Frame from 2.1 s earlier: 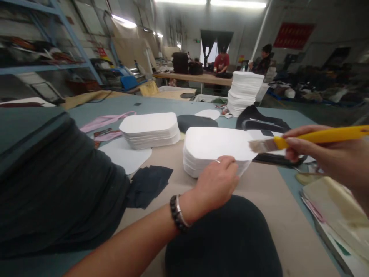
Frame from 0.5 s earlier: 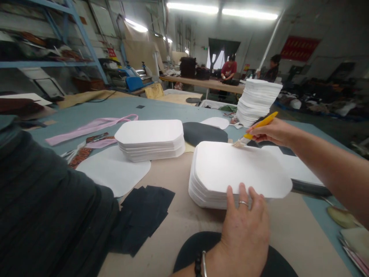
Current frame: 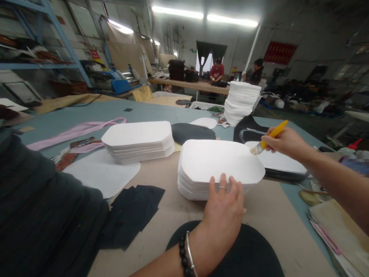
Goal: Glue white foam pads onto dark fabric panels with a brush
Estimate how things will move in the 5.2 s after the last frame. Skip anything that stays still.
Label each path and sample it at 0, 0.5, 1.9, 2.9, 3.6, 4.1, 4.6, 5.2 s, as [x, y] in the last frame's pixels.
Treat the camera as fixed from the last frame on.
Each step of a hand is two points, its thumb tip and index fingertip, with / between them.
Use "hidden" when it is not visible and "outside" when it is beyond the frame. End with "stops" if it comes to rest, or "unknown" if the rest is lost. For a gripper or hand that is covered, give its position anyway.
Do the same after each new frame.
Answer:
yellow-handled brush: [245, 136] [265, 155] [312, 169] [279, 141] [285, 140] [262, 146] [242, 155] [264, 181]
white foam pad: [222, 161] [222, 161] [222, 161] [232, 169] [232, 168] [223, 164] [187, 89] [314, 104]
left hand: [244, 206]/[241, 184] [238, 148]/[230, 162] [241, 183]/[236, 173] [257, 151]/[239, 162] [248, 159]/[238, 162] [235, 149]/[231, 153] [169, 15]/outside unknown

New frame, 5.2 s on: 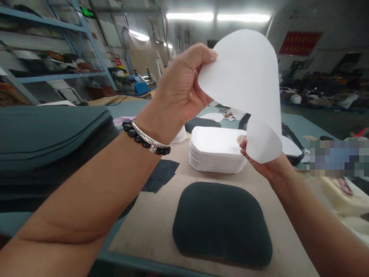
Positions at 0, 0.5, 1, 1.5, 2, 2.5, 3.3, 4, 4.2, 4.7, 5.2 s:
yellow-handled brush: [242, 142] [290, 204] [282, 222] [281, 226] [280, 225] [277, 217] [284, 219] [280, 219] [279, 219] [276, 220] [237, 205]
white foam pad: [254, 88] [224, 203] [222, 220] [221, 223] [221, 222] [219, 217] [226, 219] [220, 216] [219, 217] [220, 215] [217, 216]
left hand: [211, 61]/[219, 53] [182, 193]/[176, 202] [182, 209]/[177, 221] [182, 211]/[177, 224] [182, 213]/[177, 225] [184, 213]/[177, 218] [183, 211]/[181, 218] [183, 211]/[177, 218] [184, 203]/[177, 203] [220, 222]/[220, 200] [218, 221]/[220, 200]
right hand: [250, 138]/[252, 137] [270, 207]/[280, 204] [266, 225]/[272, 227] [264, 230]/[272, 231] [262, 228]/[269, 230] [265, 225]/[266, 223] [266, 230]/[274, 227] [264, 225]/[268, 225] [264, 226]/[267, 224] [264, 226]/[265, 224] [225, 211]/[228, 208]

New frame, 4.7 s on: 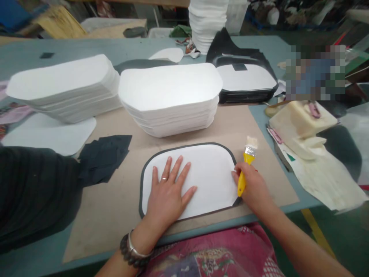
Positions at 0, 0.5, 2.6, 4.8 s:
yellow-handled brush: [247, 165] [209, 163] hidden [232, 165]
white foam pad: [191, 180] [188, 182] [189, 188] [186, 188]
left hand: [192, 186]/[190, 165] [190, 185]/[189, 165] [144, 193]/[142, 194] [109, 164]/[115, 168]
right hand: [236, 174]/[236, 171] [197, 173]/[200, 169] unknown

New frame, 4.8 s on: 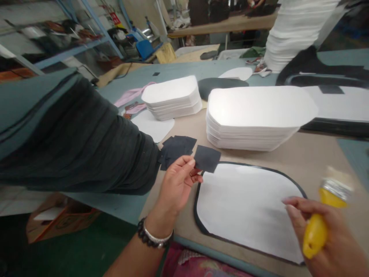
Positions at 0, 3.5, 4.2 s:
yellow-handled brush: [326, 212] hidden [336, 223]
dark rounded fabric panel: [29, 96] [256, 242] [249, 206]
left hand: [195, 161]/[194, 164] [168, 207]/[183, 198] [207, 181]/[199, 186]

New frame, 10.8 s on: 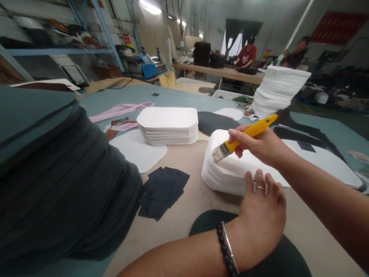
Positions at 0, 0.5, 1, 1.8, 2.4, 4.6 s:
yellow-handled brush: [244, 137] [244, 108] [277, 120] [318, 137] [297, 174] [308, 153]
white foam pad: [248, 160] [248, 160] [248, 160] [248, 160] [248, 160] [263, 154]
left hand: [281, 204]/[279, 183] [281, 200]/[278, 183] [278, 201]/[279, 184] [281, 205]/[278, 183] [285, 138]/[266, 157] [287, 126]/[280, 127]
right hand: [229, 129]/[230, 142] [230, 109]/[234, 111] [269, 124]/[267, 124] [309, 139]/[310, 145] [281, 178]/[273, 174] [299, 158]/[294, 150]

